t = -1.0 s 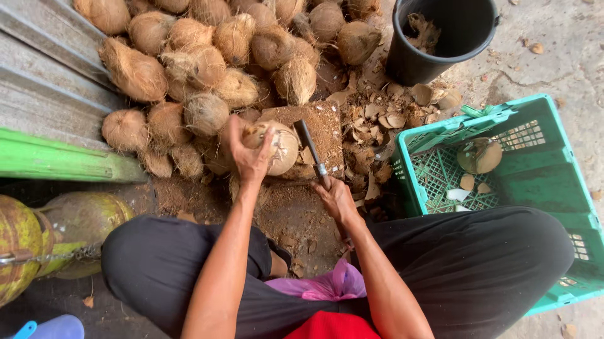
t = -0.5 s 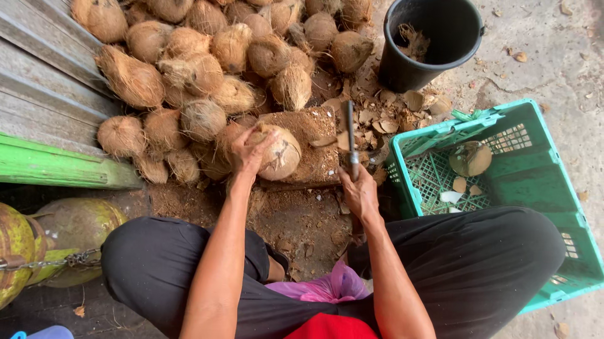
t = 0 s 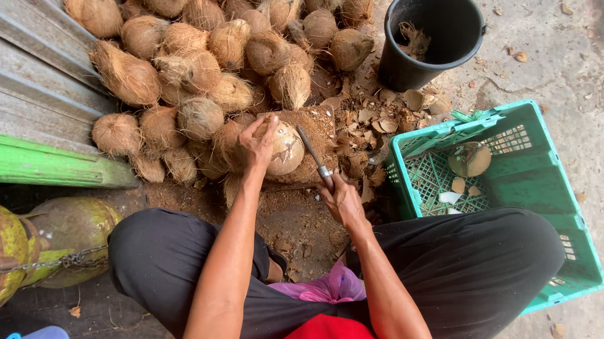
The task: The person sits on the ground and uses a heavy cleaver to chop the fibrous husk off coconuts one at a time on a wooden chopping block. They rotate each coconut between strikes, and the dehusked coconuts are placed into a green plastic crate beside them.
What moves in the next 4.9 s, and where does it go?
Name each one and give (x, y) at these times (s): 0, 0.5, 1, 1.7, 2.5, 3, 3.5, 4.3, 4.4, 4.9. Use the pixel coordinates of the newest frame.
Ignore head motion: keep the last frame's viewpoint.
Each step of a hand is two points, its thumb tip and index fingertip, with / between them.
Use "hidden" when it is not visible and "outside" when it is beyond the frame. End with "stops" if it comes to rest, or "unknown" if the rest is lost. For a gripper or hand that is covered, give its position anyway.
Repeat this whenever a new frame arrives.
pale dehusked coconut: (278, 149) (277, 145) (276, 145) (279, 145) (280, 145) (274, 150) (274, 150) (276, 141) (277, 137) (278, 136)
heavy cleaver with wooden handle: (322, 169) (317, 163) (317, 160) (313, 160) (330, 159) (318, 164) (316, 167) (315, 154) (318, 152) (328, 146)
left hand: (270, 121)/(261, 122) (263, 114)/(264, 121) (268, 110)/(266, 121) (274, 109)/(268, 119) (275, 114)/(268, 119) (275, 118)/(271, 121) (272, 123)/(270, 124) (270, 109)/(273, 114) stops
right hand: (320, 182)/(328, 189) (315, 176)/(325, 189) (308, 174)/(316, 188) (306, 174)/(317, 188) (318, 173)/(329, 186) (305, 178)/(319, 192) (308, 183)/(309, 190) (306, 166)/(316, 182) (310, 164)/(315, 180) (311, 164)/(318, 178)

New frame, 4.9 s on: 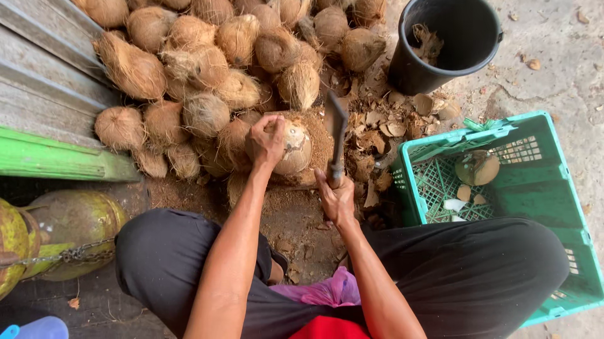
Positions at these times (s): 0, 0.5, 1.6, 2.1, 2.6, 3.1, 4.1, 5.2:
pale dehusked coconut: (285, 147) (284, 166) (275, 164) (283, 159) (286, 156) (287, 159) (287, 158) (290, 156)
heavy cleaver with wooden handle: (337, 160) (349, 175) (343, 171) (332, 171) (340, 174) (334, 180) (314, 176) (337, 173)
left hand: (279, 117)/(282, 122) (271, 137)/(274, 139) (283, 167)/(261, 139) (296, 154)/(269, 131) (285, 130)/(277, 127) (281, 132)/(278, 130) (281, 136)/(276, 134) (288, 131)/(278, 124)
right hand: (318, 178)/(325, 193) (330, 191)/(333, 206) (342, 189)/(343, 192) (324, 189)/(327, 191) (328, 190)/(331, 198) (320, 187)/(325, 200) (319, 193)/(323, 198) (330, 187)/(328, 192)

